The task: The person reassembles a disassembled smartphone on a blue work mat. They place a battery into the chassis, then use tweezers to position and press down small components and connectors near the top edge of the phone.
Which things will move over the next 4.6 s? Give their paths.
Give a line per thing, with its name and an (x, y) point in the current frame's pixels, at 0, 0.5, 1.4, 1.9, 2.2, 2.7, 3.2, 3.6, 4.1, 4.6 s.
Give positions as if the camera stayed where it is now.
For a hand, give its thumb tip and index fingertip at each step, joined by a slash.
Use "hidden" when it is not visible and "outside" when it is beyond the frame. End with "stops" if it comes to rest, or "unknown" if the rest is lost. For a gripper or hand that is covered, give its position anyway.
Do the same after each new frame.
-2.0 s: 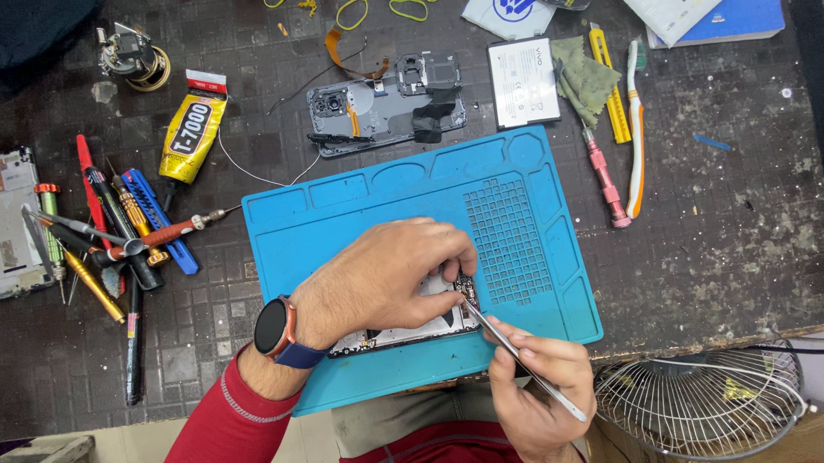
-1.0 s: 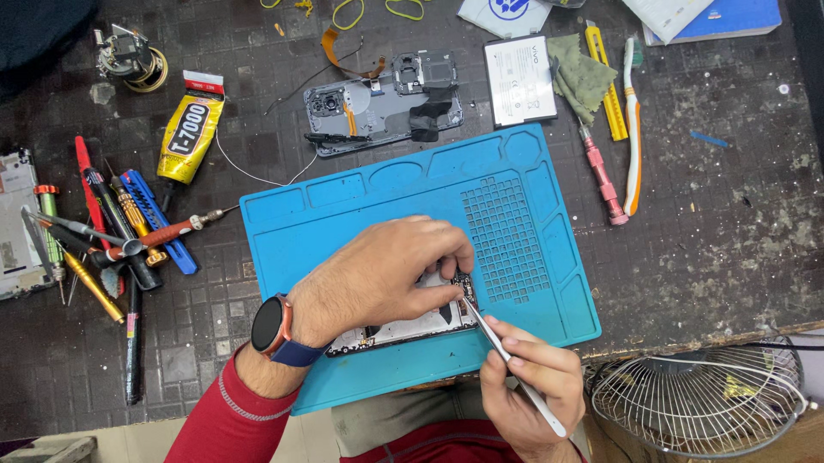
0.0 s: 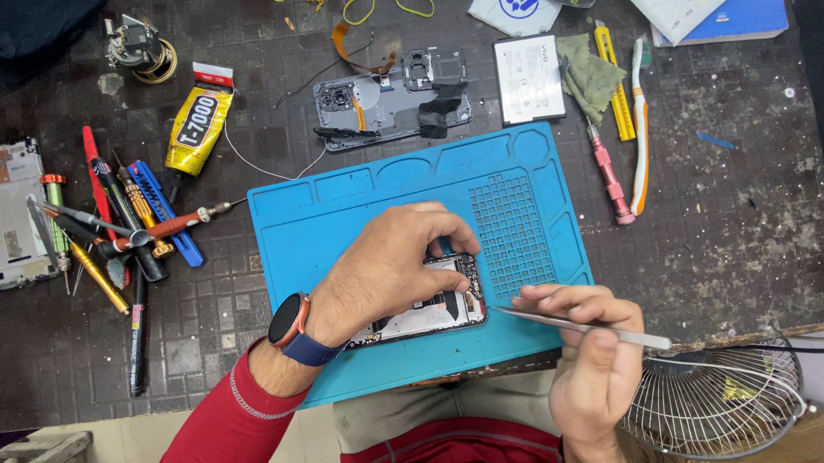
metal tweezers: (582, 328) (511, 273) (504, 268) (517, 299) (486, 357) (481, 333) (481, 319) (499, 338) (481, 331) (603, 314)
right hand: (599, 326)/(580, 315) (482, 300)/(490, 262) (478, 295)/(493, 279) (487, 300)/(492, 282) (487, 335)/(475, 294) (499, 333)/(479, 290) (518, 330)/(474, 289) (508, 323)/(483, 295) (517, 326)/(475, 287) (576, 291)/(580, 266)

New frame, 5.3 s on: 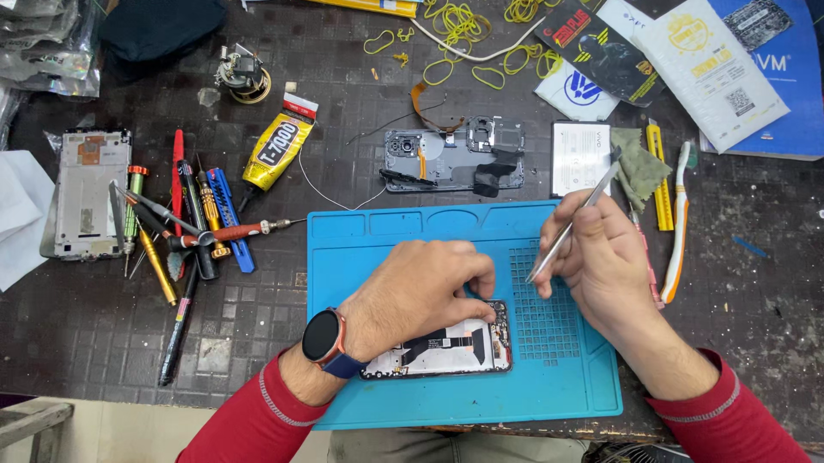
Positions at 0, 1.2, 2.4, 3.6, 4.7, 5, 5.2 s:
metal tweezers: (573, 223) (547, 248) (517, 346) (520, 342) (511, 298) (507, 294) (516, 298)
left hand: (493, 321)/(479, 294) (499, 318)/(471, 283) (494, 302)/(477, 286) (494, 301)/(476, 282) (495, 301)/(474, 280) (492, 298)/(474, 283) (488, 300)/(469, 285)
right hand: (594, 210)/(563, 216) (533, 257)/(528, 258) (527, 334)/(503, 320) (535, 333)/(505, 328) (503, 321)/(500, 280) stops

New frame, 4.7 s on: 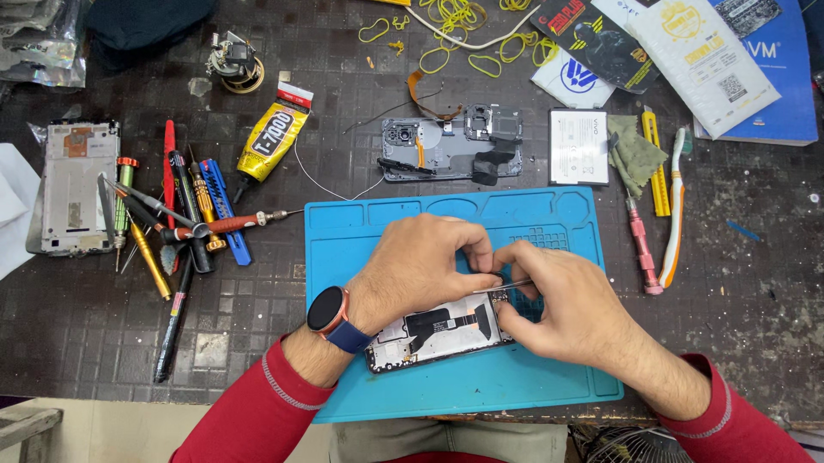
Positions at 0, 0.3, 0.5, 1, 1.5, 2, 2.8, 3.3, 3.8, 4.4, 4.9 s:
metal tweezers: (512, 286) (509, 281) (517, 285) (646, 186) (703, 146) (684, 152) (683, 148) (683, 146) (642, 162) (630, 169) (632, 164)
open smartphone chassis with black flex cable: (438, 329) (440, 326) (441, 327) (437, 320) (461, 319) (469, 317) (463, 314) (400, 337) (404, 330) (404, 330) (412, 328)
left hand: (497, 288)/(475, 268) (494, 284)/(476, 271) (490, 287)/(470, 273) (429, 297)/(439, 273) (459, 290)/(462, 281) (465, 287)/(470, 276) (465, 285)/(485, 281) (466, 264)/(482, 261) (481, 269)/(502, 257) (384, 406)/(361, 340) (416, 411)/(372, 363)
right hand: (505, 308)/(501, 267) (505, 304)/(501, 269) (504, 308)/(501, 271) (624, 174)/(632, 178) (689, 142)/(691, 156) (675, 151)/(679, 154) (687, 154)/(683, 152) (685, 154)/(684, 149) (635, 169)/(648, 149) (622, 174)/(633, 160) (628, 173)/(638, 162)

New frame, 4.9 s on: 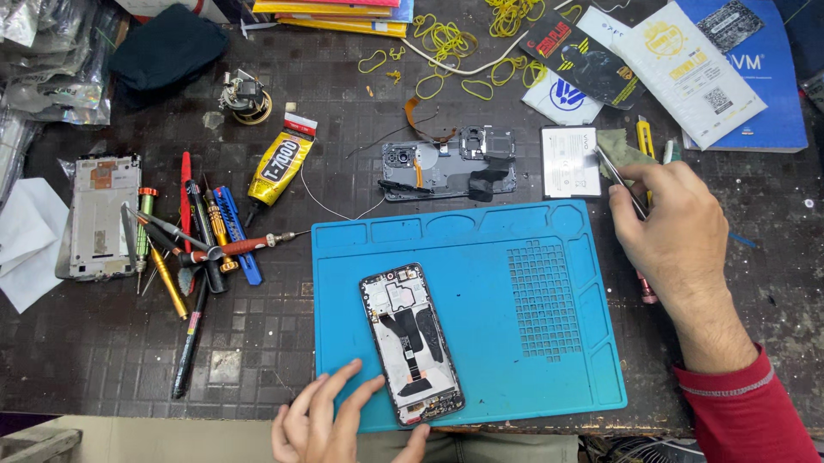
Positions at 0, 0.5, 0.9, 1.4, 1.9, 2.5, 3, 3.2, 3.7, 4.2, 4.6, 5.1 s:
open smartphone chassis with black flex cable: (412, 343) (425, 333) (428, 339) (448, 337) (442, 325) (437, 331) stops
thin black antenna cable: (391, 134) (391, 134) (391, 134) (391, 134) (391, 134) (391, 134) (391, 134) (391, 134) (391, 134) (391, 134) (383, 135) (326, 122)
left hand: (420, 427)/(377, 380) (487, 440)/(476, 395) (413, 413)/(459, 340) (479, 387)/(467, 297) (487, 376)/(460, 289) outside unknown

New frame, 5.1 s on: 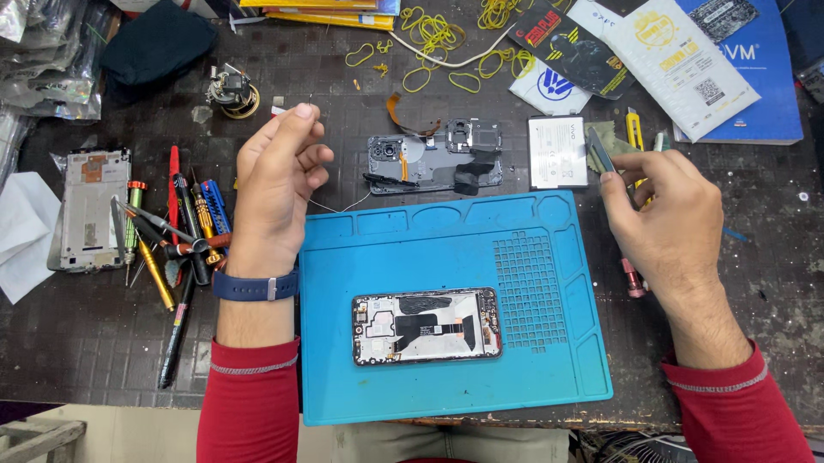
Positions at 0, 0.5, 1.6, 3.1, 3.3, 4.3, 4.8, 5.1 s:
metal tweezers: (608, 166) (611, 162) (564, 333) (554, 293) (551, 292) (573, 265) (575, 252) (569, 245)
thin black antenna cable: (313, 116) hidden (513, 311) (512, 277) (509, 271) (513, 263) (490, 281) (469, 270)
left hand: (306, 112)/(317, 119) (413, 167)/(413, 170) (495, 312)/(497, 316) (499, 287)/(506, 263) (495, 280)/(497, 260) (491, 269)/(487, 258) (478, 297)/(480, 286) (455, 267)/(472, 248)
right hand: (609, 178)/(618, 167) (622, 172)/(623, 170) (505, 311)/(528, 280) (520, 278)/(536, 283) (519, 277)/(534, 280) (534, 271)/(541, 275) (545, 246)/(558, 255) (541, 242)/(555, 251)

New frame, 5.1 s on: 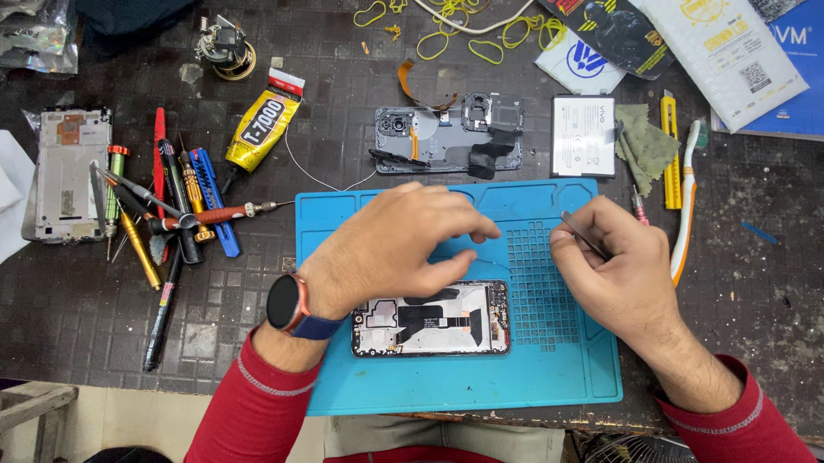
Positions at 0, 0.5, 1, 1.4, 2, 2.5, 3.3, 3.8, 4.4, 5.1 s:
metal tweezers: (587, 238) (567, 227) (561, 221) (576, 205) (589, 228) stops
thin black antenna cable: (482, 262) (482, 262) (455, 258) (457, 253) (508, 289) (522, 289) (528, 273) (521, 271) (521, 275) (499, 282)
left hand: (467, 258)/(486, 239) (444, 208)/(453, 194) (394, 277)/(374, 260) (404, 249)/(396, 241) (506, 294)/(495, 280) (524, 301)/(515, 270) (521, 293)/(524, 277) (512, 284)/(518, 264) (514, 293)/(511, 278) (486, 287)/(482, 278)
right hand: (558, 234)/(572, 244) (554, 230)/(566, 226) (554, 230)/(553, 214) (572, 214)/(569, 187) (514, 309)/(519, 306) (523, 296)/(527, 294) (537, 281)/(540, 272) (526, 281)/(528, 275) (523, 278)/(525, 274) (589, 221)/(552, 236)

